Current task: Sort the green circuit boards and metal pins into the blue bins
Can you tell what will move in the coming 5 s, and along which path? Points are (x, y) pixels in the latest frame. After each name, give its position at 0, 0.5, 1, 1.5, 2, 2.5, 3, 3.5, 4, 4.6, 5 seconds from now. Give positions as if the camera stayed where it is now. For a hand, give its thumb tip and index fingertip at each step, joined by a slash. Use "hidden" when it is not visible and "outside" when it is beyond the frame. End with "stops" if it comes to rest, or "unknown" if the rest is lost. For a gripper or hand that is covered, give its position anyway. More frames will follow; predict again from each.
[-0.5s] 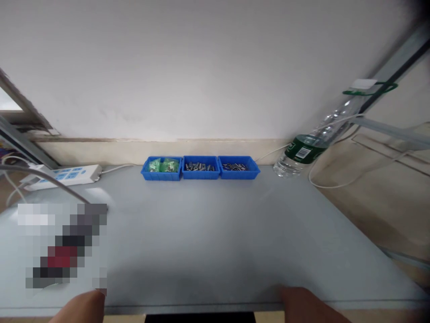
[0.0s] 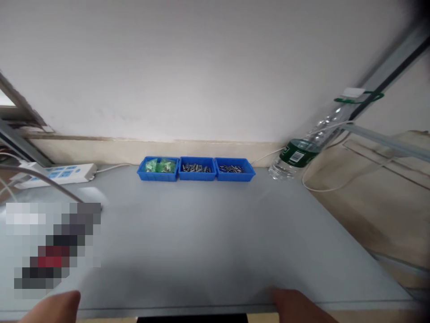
blue plastic bin: (234, 170) (234, 170) (234, 170) (234, 170) (234, 170) (234, 170) (234, 170) (238, 169) (241, 165) (163, 174) (174, 177)
bunch of thick metal pins: (197, 168) (197, 168) (200, 169) (197, 175) (197, 180) (198, 192) (195, 208) stops
bunch of thin metal pins: (231, 169) (231, 169) hidden hidden hidden hidden hidden (226, 169) (204, 170) (171, 173) (182, 182)

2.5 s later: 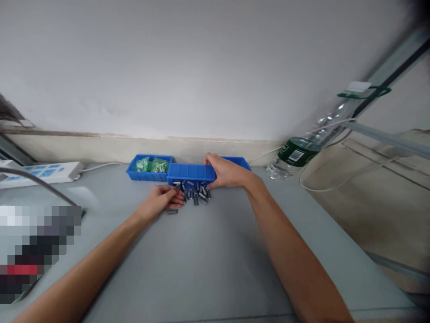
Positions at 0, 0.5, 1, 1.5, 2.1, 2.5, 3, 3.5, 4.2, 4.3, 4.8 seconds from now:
blue plastic bin: (191, 175) (194, 162) (192, 165) (191, 169) stops
blue plastic bin: (237, 164) (237, 164) (231, 169) (236, 165) (154, 173) (164, 177) (182, 177) (198, 164) (231, 169) stops
bunch of thick metal pins: (192, 193) (188, 211) stops
bunch of thin metal pins: hidden hidden (223, 168) (200, 170) (162, 172) (175, 182) (198, 198) (194, 201) stops
left hand: (183, 190)/(182, 194) (180, 187)/(187, 184) (186, 176)/(196, 173) (190, 172)/(194, 167) (164, 181)/(160, 167) (175, 192)/(164, 171) (189, 196)/(176, 161) (207, 178)/(187, 140) (176, 192)/(171, 193) (178, 192)/(174, 193) (164, 185)/(164, 194)
right hand: (209, 188)/(206, 169) (206, 165)/(211, 153) (218, 164)/(220, 157) (236, 175)/(250, 173) (198, 193)/(196, 187) (191, 202)/(193, 204) (198, 198)/(195, 196) (200, 186)/(199, 184) (232, 179)/(229, 173) (229, 178)/(226, 172) (209, 176)/(203, 170)

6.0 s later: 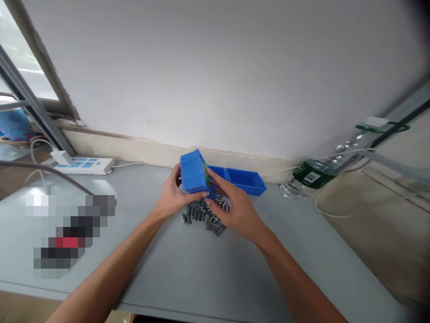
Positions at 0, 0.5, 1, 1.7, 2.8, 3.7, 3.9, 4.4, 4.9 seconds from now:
blue plastic bin: (195, 173) (223, 185) (198, 181) (167, 161) (177, 170) stops
small green bag of parts: hidden hidden hidden (225, 234) (225, 234) (225, 234) (225, 234) (224, 199) (215, 201)
left hand: (207, 192)/(193, 164) (225, 204)/(218, 169) (206, 185)/(189, 161) (165, 163)/(147, 148) (191, 190)/(196, 184) (198, 196)/(203, 190) (201, 199)/(207, 193) (212, 205)/(216, 203) (211, 200)/(199, 211)
right hand: (208, 199)/(206, 171) (222, 204)/(220, 189) (228, 201)/(229, 184) (178, 180)/(179, 179) unknown

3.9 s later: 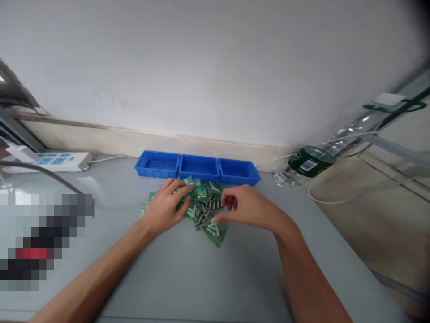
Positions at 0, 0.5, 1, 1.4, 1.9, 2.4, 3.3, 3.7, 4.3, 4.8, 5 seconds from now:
small green bag of parts: (216, 231) (213, 194) (201, 198) (201, 194) (157, 165) (157, 165) hidden hidden hidden hidden hidden
small green bag of parts: hidden hidden hidden hidden hidden (194, 188) (167, 161) (159, 165) stops
small green bag of parts: hidden hidden hidden hidden hidden hidden hidden (226, 192) (205, 192) (196, 187) (181, 170)
left hand: (188, 196)/(195, 188) (199, 203)/(203, 199) (197, 197)/(185, 209) (196, 197)/(189, 209) (176, 174)/(178, 173) (192, 192)/(195, 193) (175, 176)/(173, 162) (182, 184)/(183, 186) (194, 194)/(193, 203) (191, 188)/(185, 199) (176, 174)/(176, 182)
right hand: (212, 222)/(227, 214) (211, 200)/(220, 206) (206, 197)/(210, 204) (204, 194)/(204, 197) (226, 191)/(220, 180) (223, 188)/(215, 184) (225, 187)/(224, 181) (222, 196)/(222, 185) (218, 191)/(218, 185) (222, 185)/(219, 182) (227, 190)/(224, 184)

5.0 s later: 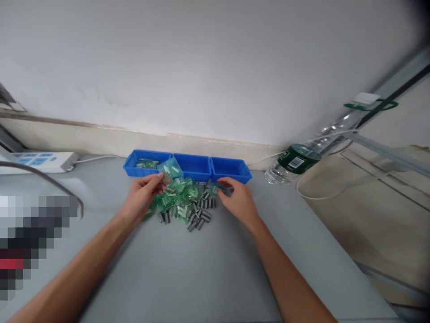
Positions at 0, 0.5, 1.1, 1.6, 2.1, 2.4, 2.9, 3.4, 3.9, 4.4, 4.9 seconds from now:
small green bag of parts: (171, 169) (148, 164) (148, 164) (148, 164) hidden hidden hidden hidden hidden hidden hidden
small green bag of parts: (215, 189) (218, 189) (209, 180) (190, 196) (161, 165) (150, 164) (150, 164) (150, 164) hidden hidden hidden
small green bag of parts: (182, 211) (182, 211) (182, 211) (182, 211) (182, 211) (182, 211) (182, 206) (188, 189) (167, 164) (149, 165) hidden
small green bag of parts: hidden hidden hidden hidden hidden hidden hidden hidden (156, 200) (151, 199) (170, 188)
left hand: (166, 172)/(167, 181) (165, 176)/(168, 174) (177, 181)/(177, 183) (187, 198)/(180, 210) (166, 172)/(168, 172) (170, 179)/(172, 180) (176, 187)/(178, 188) (184, 194)/(179, 202) (169, 170)/(170, 178) (147, 211)/(163, 181) (170, 183)/(166, 174)
right hand: (219, 189)/(216, 182) (217, 194)/(220, 182) (209, 185)/(213, 181) (196, 196)/(198, 190) (203, 191)/(202, 187) (192, 205)/(193, 199) (181, 214)/(186, 203) (188, 197)/(189, 195) (198, 186)/(198, 195) (196, 188)/(196, 198) (180, 196)/(182, 190)

